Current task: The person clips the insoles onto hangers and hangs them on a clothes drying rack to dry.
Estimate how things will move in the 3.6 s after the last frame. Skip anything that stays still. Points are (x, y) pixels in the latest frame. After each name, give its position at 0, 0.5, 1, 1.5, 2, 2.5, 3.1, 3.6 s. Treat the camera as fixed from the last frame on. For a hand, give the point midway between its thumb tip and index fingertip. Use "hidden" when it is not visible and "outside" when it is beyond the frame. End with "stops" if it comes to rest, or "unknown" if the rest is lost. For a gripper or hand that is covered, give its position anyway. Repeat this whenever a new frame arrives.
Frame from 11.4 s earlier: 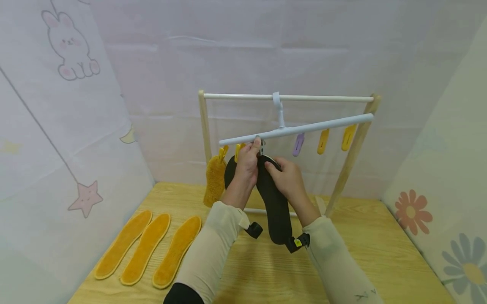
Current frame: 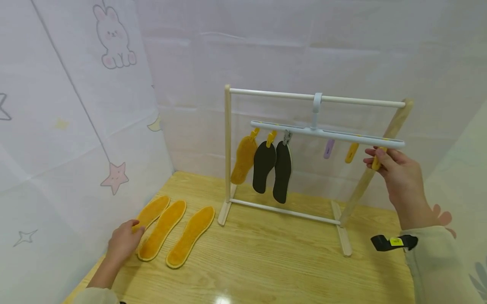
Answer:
left hand: (144, 225) (137, 229) (135, 230) (138, 230) (142, 231) stops
right hand: (382, 147) (382, 149) (380, 151) (379, 154) (379, 155) stops

